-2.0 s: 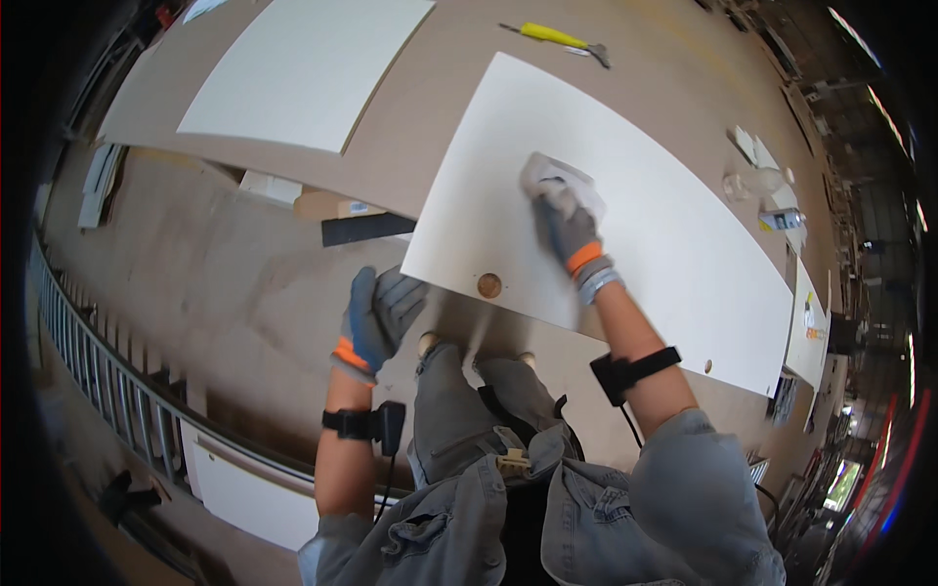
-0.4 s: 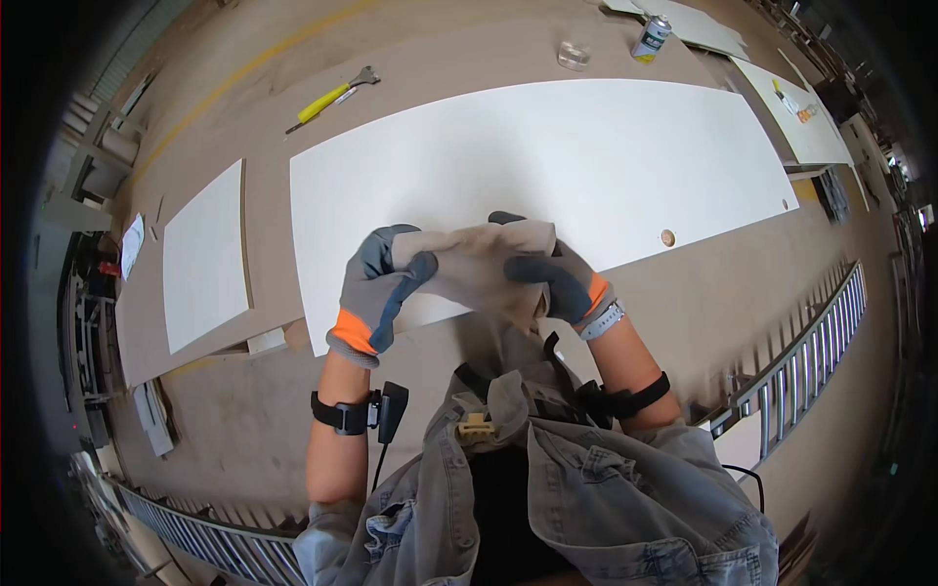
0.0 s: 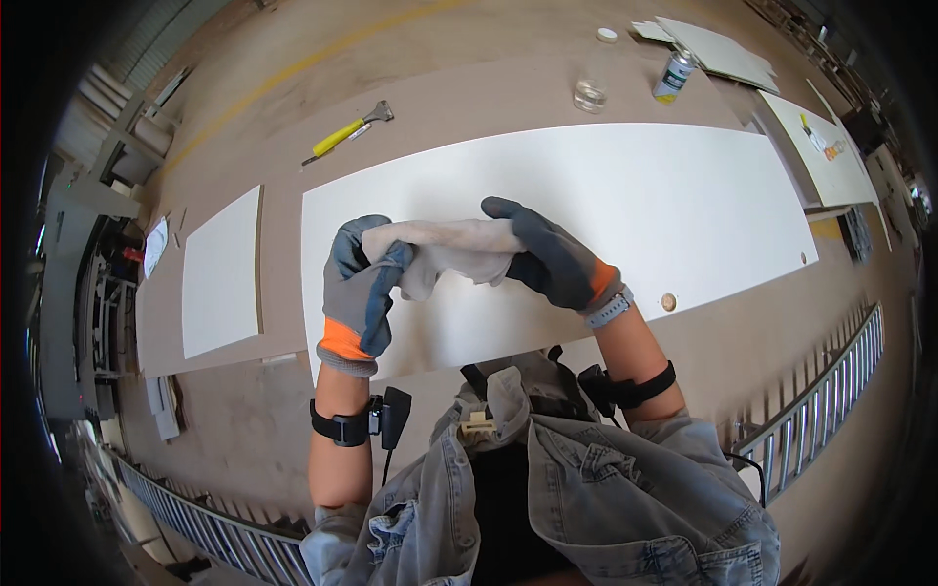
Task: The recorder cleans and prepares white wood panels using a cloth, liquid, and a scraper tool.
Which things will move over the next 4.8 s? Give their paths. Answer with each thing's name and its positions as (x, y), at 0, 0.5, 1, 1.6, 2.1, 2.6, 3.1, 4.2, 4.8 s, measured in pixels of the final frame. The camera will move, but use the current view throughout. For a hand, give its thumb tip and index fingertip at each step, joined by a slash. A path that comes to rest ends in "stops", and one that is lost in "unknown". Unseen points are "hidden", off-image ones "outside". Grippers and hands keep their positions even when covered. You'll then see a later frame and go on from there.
white cleaning cloth: (451, 249) (460, 234) (496, 250) (484, 266) (484, 260) (497, 298) (504, 270) (750, 323) (771, 259)
left hand: (404, 246)/(392, 228) (412, 232)/(401, 227) (436, 199)/(471, 193) (471, 305)/(444, 271) (568, 306)/(548, 256) (409, 240)/(396, 220) (472, 219)/(455, 224) (553, 287)/(539, 254) (656, 258)/(662, 217)
right hand: (515, 234)/(489, 218) (516, 177)/(508, 175) (535, 220)/(459, 214) (534, 203)/(444, 220) (551, 218)/(488, 227) (547, 251)/(458, 260) (605, 213)/(483, 229) (715, 324)/(720, 304) (751, 275)/(765, 258)

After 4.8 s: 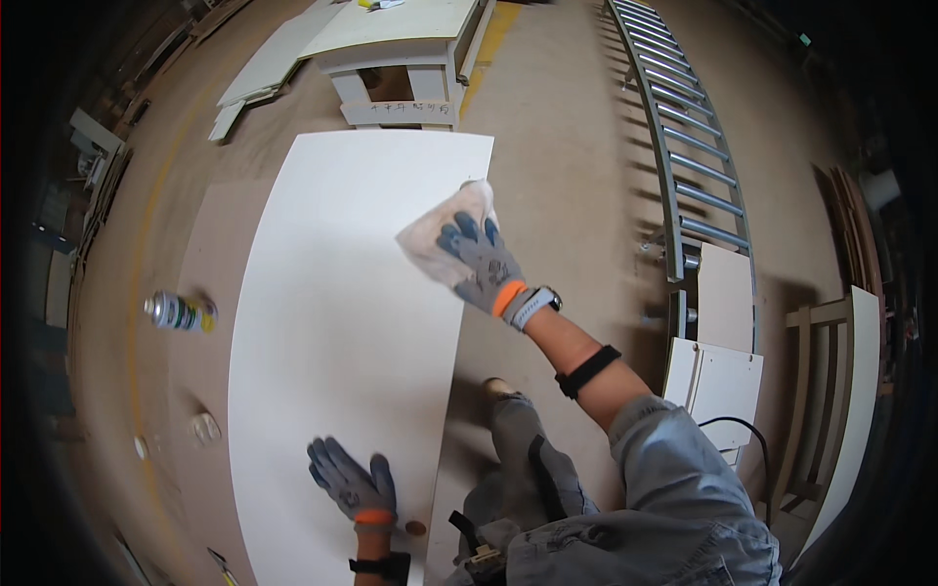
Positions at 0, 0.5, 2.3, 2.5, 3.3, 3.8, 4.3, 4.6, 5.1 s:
white cleaning cloth: (444, 237) (401, 257) (512, 267) (580, 261) (451, 187) (445, 182) (495, 158) (506, 143) (441, 151)
clear plastic bottle with white cap: (179, 435) (179, 435) (185, 434) (183, 430) (389, 208) (410, 195) (382, 222) (351, 270) (317, 469)
left hand: (372, 461)/(327, 441) (369, 476)/(324, 450) (197, 423)/(187, 442) (196, 425)/(181, 430) (385, 295)/(346, 234) (398, 279)/(361, 230) (386, 282)/(342, 249) (356, 339)/(314, 303) (357, 514)/(308, 503)
right hand: (450, 290)/(438, 248) (408, 302)/(395, 275) (563, 188)/(520, 190) (642, 236)/(595, 216) (481, 159)/(437, 170) (474, 149)/(431, 162) (541, 125)/(501, 131) (547, 109)/(504, 117) (478, 101)/(439, 125)

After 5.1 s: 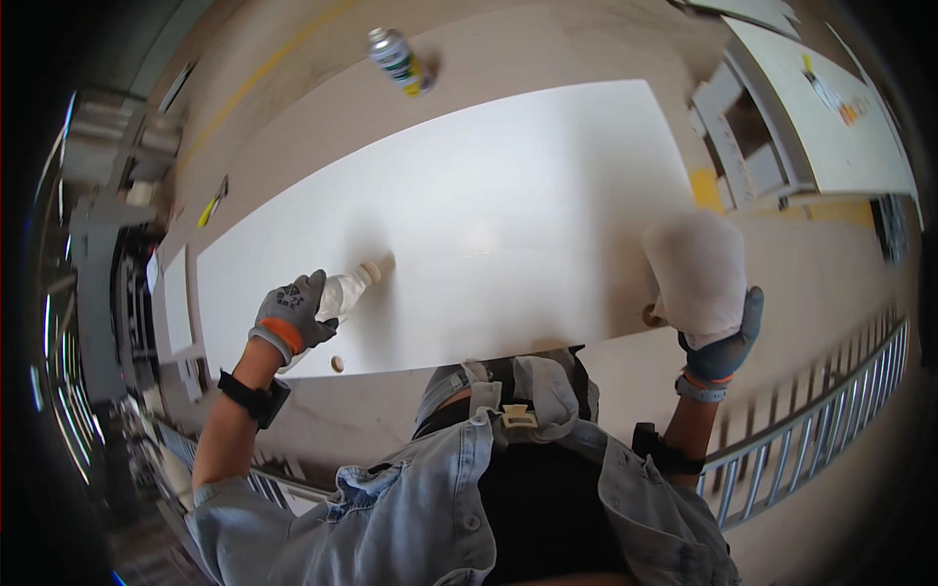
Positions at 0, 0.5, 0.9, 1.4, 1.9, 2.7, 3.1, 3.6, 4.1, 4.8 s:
white cleaning cloth: (696, 274) (675, 249) (678, 263) (659, 325) (747, 380) (695, 263) (641, 106) (696, 290) (774, 346) (527, 119)
clear plastic bottle with white cap: (346, 292) (245, 345) (228, 316) (314, 121) (342, 98) stops
left hand: (330, 325)/(317, 277) (256, 355)/(242, 346) (214, 331)/(207, 331) (326, 128)/(305, 109) (365, 147)/(340, 125) (376, 195)/(346, 161) (377, 200)/(350, 166) unknown
right hand: (757, 299)/(722, 264) (735, 264)/(700, 239) (712, 278)/(700, 248) (714, 364)/(695, 311) (728, 344)/(756, 343) (671, 262)/(700, 233) (626, 109)/(653, 99) (689, 321)/(700, 280) (746, 330)/(754, 316) (480, 125)/(495, 107)

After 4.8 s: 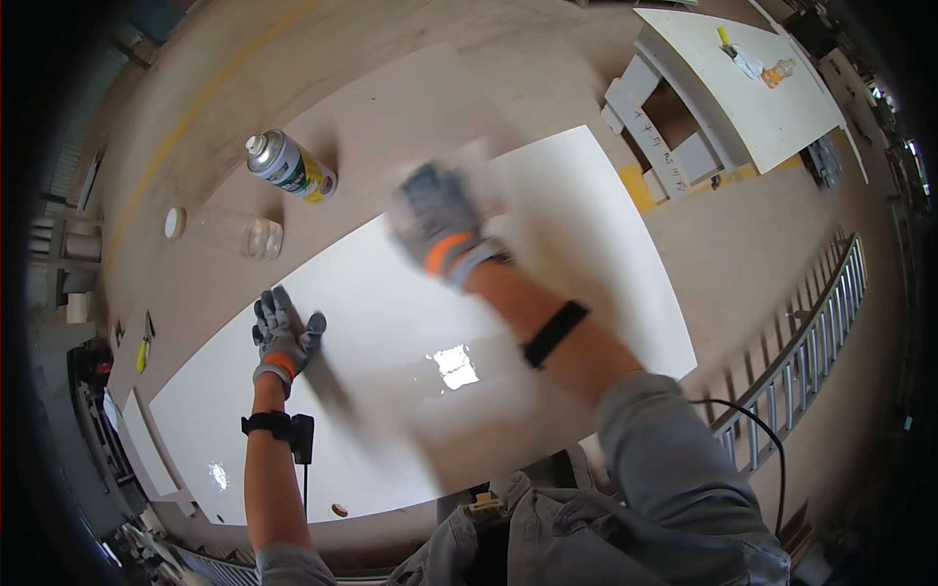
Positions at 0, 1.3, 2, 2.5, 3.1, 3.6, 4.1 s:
white cleaning cloth: (447, 198) (401, 213) (272, 303) (209, 349) (224, 485) (213, 485) (254, 501)
right hand: (398, 220)/(408, 191) (373, 246)/(371, 202) (269, 332)/(259, 292) (212, 371)/(199, 343) (242, 510)/(224, 497) (235, 511)/(217, 497) (276, 534)/(255, 515)

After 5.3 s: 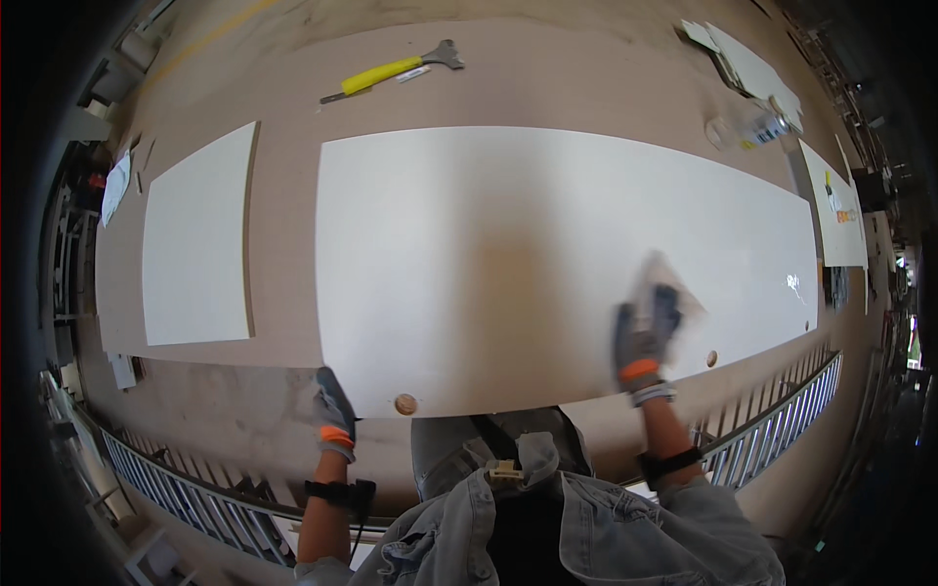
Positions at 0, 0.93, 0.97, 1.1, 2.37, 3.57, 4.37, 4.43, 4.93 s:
white cleaning cloth: (663, 300) (357, 275) (358, 316) (365, 391) (445, 368) (355, 351) (466, 286) (537, 244) (737, 298)
left hand: (319, 377)/(339, 385) (356, 383)/(374, 376) (363, 391)/(373, 375) (388, 420)/(373, 372) (298, 346)/(312, 339) (328, 394)/(360, 388) (388, 396)/(408, 411) (427, 402)/(442, 419) (534, 382)/(538, 367)
right hand: (623, 307)/(656, 286) (337, 302)/(318, 256) (345, 353)/(320, 312) (369, 434)/(336, 393) (439, 421)/(433, 378) (346, 396)/(327, 353) (447, 319)/(445, 288) (515, 271)/(518, 245) (715, 312)/(726, 291)

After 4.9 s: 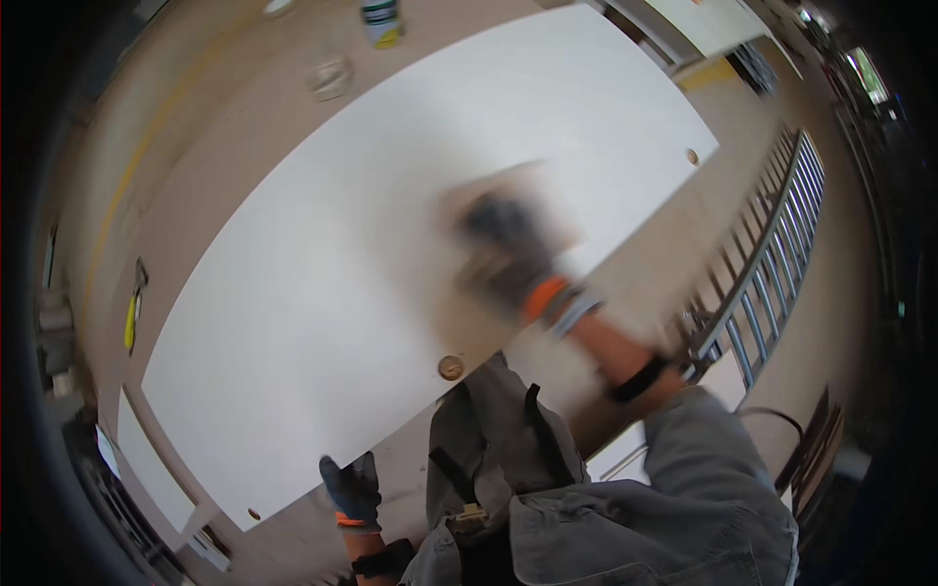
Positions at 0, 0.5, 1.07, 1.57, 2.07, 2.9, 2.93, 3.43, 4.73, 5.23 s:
white cleaning cloth: (506, 217) (657, 170) (589, 130) (570, 164) (409, 410) (650, 125) (630, 119) (486, 56) (597, 166) (393, 239)
left hand: (322, 462)/(335, 439) (318, 458)/(333, 437) (327, 452)/(338, 431) (331, 457)/(345, 433) (336, 453)/(351, 433) (324, 450)/(337, 419) (333, 445)/(346, 411) (364, 424)/(374, 390) (407, 411)/(425, 404) (510, 492)/(510, 490)
right hand: (483, 260)/(476, 225) (656, 160)/(648, 151) (638, 106)/(592, 94) (523, 193)/(524, 150) (437, 456)/(393, 434) (602, 123)/(621, 99) (586, 123)/(601, 97) (456, 79)/(451, 56) (584, 215)/(581, 166) (396, 296)/(365, 252)

